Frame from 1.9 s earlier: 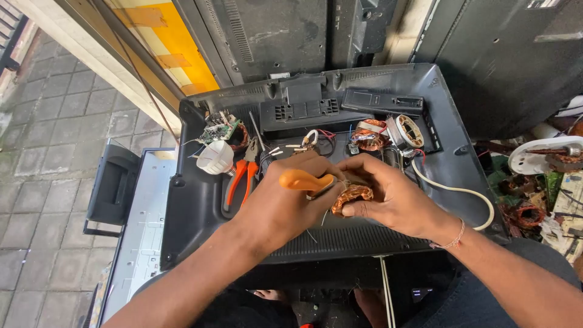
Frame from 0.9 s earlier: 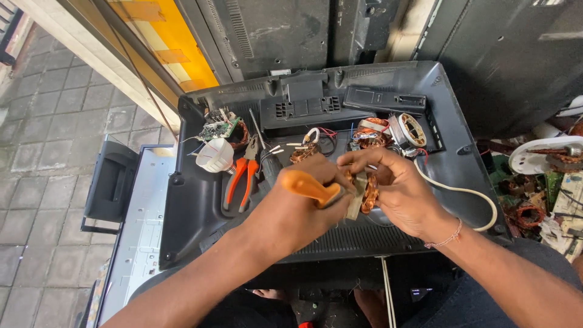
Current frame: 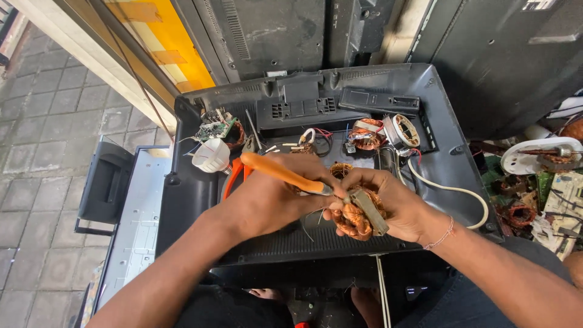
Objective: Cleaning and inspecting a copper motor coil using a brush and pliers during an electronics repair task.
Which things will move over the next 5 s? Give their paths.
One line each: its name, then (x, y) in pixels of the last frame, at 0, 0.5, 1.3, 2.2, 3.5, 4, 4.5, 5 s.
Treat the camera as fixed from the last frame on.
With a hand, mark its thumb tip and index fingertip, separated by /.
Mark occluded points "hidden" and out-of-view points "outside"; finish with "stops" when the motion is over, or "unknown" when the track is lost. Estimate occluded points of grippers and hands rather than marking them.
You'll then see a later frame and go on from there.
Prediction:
orange-handled paintbrush: (305, 183) (279, 165) (312, 190) (249, 145) (235, 159) stops
copper stator coil: (362, 213) (359, 204) (359, 175) (384, 154) (337, 181) (346, 149) (390, 75) (379, 80)
left hand: (338, 202)/(346, 197) (341, 187)/(339, 172) (349, 186)/(348, 180) (250, 179)/(241, 161) (330, 210)/(328, 197) (312, 166)/(307, 179) (290, 158)/(283, 166) (277, 158)/(274, 163)
right hand: (342, 189)/(339, 195) (342, 185)/(335, 178) (342, 186)/(339, 165) (378, 153)/(374, 146) (347, 199)/(344, 156) (332, 179)/(333, 132) (371, 91)/(398, 67) (368, 92)/(396, 65)

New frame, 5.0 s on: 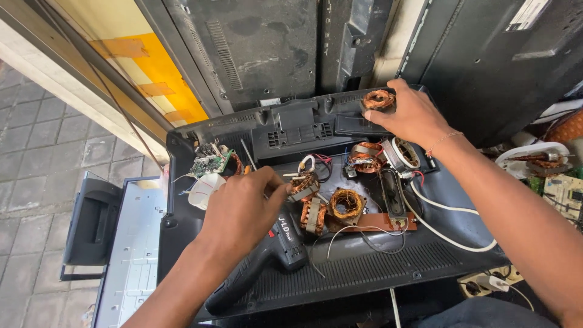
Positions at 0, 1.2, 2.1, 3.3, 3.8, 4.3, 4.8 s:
orange-handled paintbrush: (248, 170) (248, 170) (248, 170) (248, 170) (241, 204) (291, 186) (302, 200)
copper stator coil with white leads: (303, 187) (307, 184) (292, 173) (367, 166) (356, 184) (345, 193) (339, 193)
left hand: (284, 191)/(280, 195) (320, 196)/(293, 187) (292, 163)/(283, 155) (243, 176)/(241, 183) (230, 203)/(233, 205) (292, 188)/(298, 203) (314, 192)/(289, 216)
right hand: (367, 115)/(392, 86) (364, 165)/(350, 143) (349, 176)/(336, 152) (376, 138)/(363, 152) (372, 146)/(345, 167) (354, 157)/(330, 169) (339, 163)/(316, 169)

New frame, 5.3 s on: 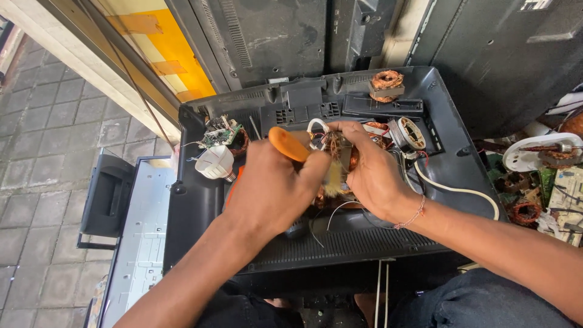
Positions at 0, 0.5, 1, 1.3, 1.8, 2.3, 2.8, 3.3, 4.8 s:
orange-handled paintbrush: (305, 157) (308, 165) (329, 181) (328, 187) (325, 179) (319, 183) (328, 187) (325, 177) (317, 158)
copper stator coil with white leads: (339, 156) (347, 153) (348, 148) (350, 152) (351, 157) (345, 164) (344, 164) (341, 163) (335, 150)
left hand: (313, 158)/(289, 173) (323, 150)/(297, 180) (344, 174)/(329, 186) (335, 194)/(315, 204) (329, 177)/(312, 189) (332, 178)/(316, 184) (341, 185)/(320, 192) (333, 173)/(321, 185) (318, 155)/(308, 156)
right hand: (349, 128)/(327, 129) (357, 124)/(332, 127) (358, 125)/(329, 129) (359, 128)/(334, 130) (356, 130)/(326, 134) (348, 137)/(324, 138) (348, 137)/(322, 140) (345, 138)/(321, 134) (349, 124)/(328, 136)

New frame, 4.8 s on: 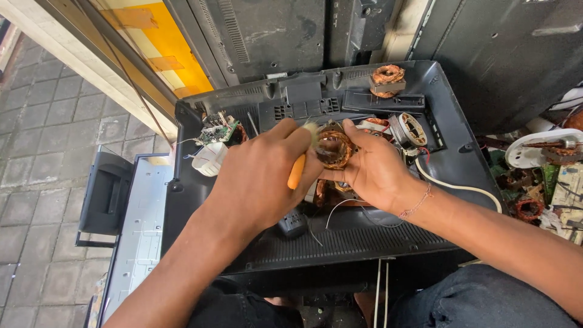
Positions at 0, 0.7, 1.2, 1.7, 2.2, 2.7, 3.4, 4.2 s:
orange-handled paintbrush: (302, 159) (293, 156) (326, 161) (303, 166) (303, 163) (286, 151) (305, 167) (323, 161)
copper stator coil with white leads: (332, 148) (333, 142) (329, 133) (329, 134) (331, 133) (325, 139) (329, 147) (342, 141)
left hand: (314, 153)/(304, 153) (301, 156)/(280, 177) (337, 157)/(319, 167) (312, 158)/(293, 169) (309, 162)/(296, 171) (300, 148)/(280, 162) (315, 163)/(302, 173) (340, 157)/(329, 167)
right hand: (347, 121)/(326, 133) (353, 113)/(317, 133) (347, 136)/(343, 137) (350, 119)/(323, 128) (351, 117)/(324, 126) (342, 125)/(321, 124) (343, 136)/(332, 140) (352, 121)/(342, 133)

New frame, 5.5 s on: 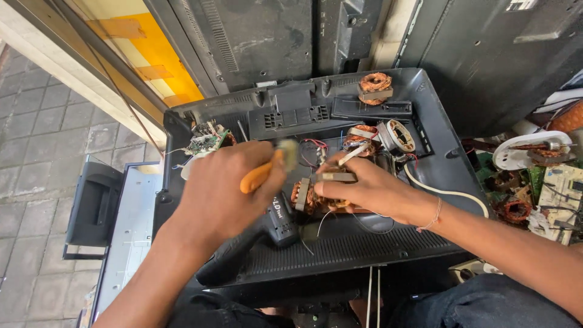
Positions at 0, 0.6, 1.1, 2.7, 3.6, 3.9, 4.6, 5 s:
orange-handled paintbrush: (271, 167) (261, 175) (256, 169) (231, 186) stops
copper stator coil with white leads: (337, 182) (409, 88) (342, 91) (339, 97) stops
left hand: (282, 167)/(264, 182) (263, 173)/(242, 196) (259, 167)/(241, 188) (216, 204)/(214, 204) (343, 243)/(352, 263) (272, 231)/(295, 217) (305, 199)/(300, 171) (333, 217)/(329, 198)
right hand: (319, 187)/(319, 183) (384, 99)/(393, 65) (332, 104)/(331, 85) (315, 172)/(315, 161) (346, 198)/(346, 185) (331, 207)/(330, 166) (338, 208)/(330, 164) (357, 189)/(324, 170)

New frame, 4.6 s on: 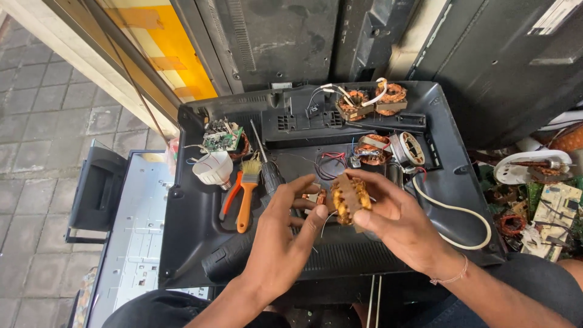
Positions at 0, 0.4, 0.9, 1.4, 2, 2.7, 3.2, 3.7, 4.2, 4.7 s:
orange-handled paintbrush: (248, 193) (248, 193) (248, 193) (248, 193) (248, 193) (248, 193) (248, 193) (248, 193) (240, 184) (323, 224)
yellowish varnished stator coil: (350, 200) (351, 207) (353, 210) (358, 214) (356, 218) (363, 219) (365, 218) (383, 201) (370, 213) (371, 213)
left hand: (324, 210)/(317, 180) (348, 228)/(344, 209) (351, 231)/(352, 226) (356, 237)/(352, 227) (364, 269)/(360, 228) (366, 273)/(366, 234) (345, 234)/(340, 225) (270, 191)/(265, 187) (234, 197)/(226, 194) (312, 240)/(296, 232)
right hand: (354, 220)/(346, 174) (373, 203)/(339, 180) (378, 185)/(339, 189) (387, 188)/(343, 185) (382, 203)/(339, 191) (368, 228)/(349, 199) (379, 214)/(343, 194) (387, 190)/(358, 191) (371, 215)/(352, 202) (367, 212)/(357, 197)

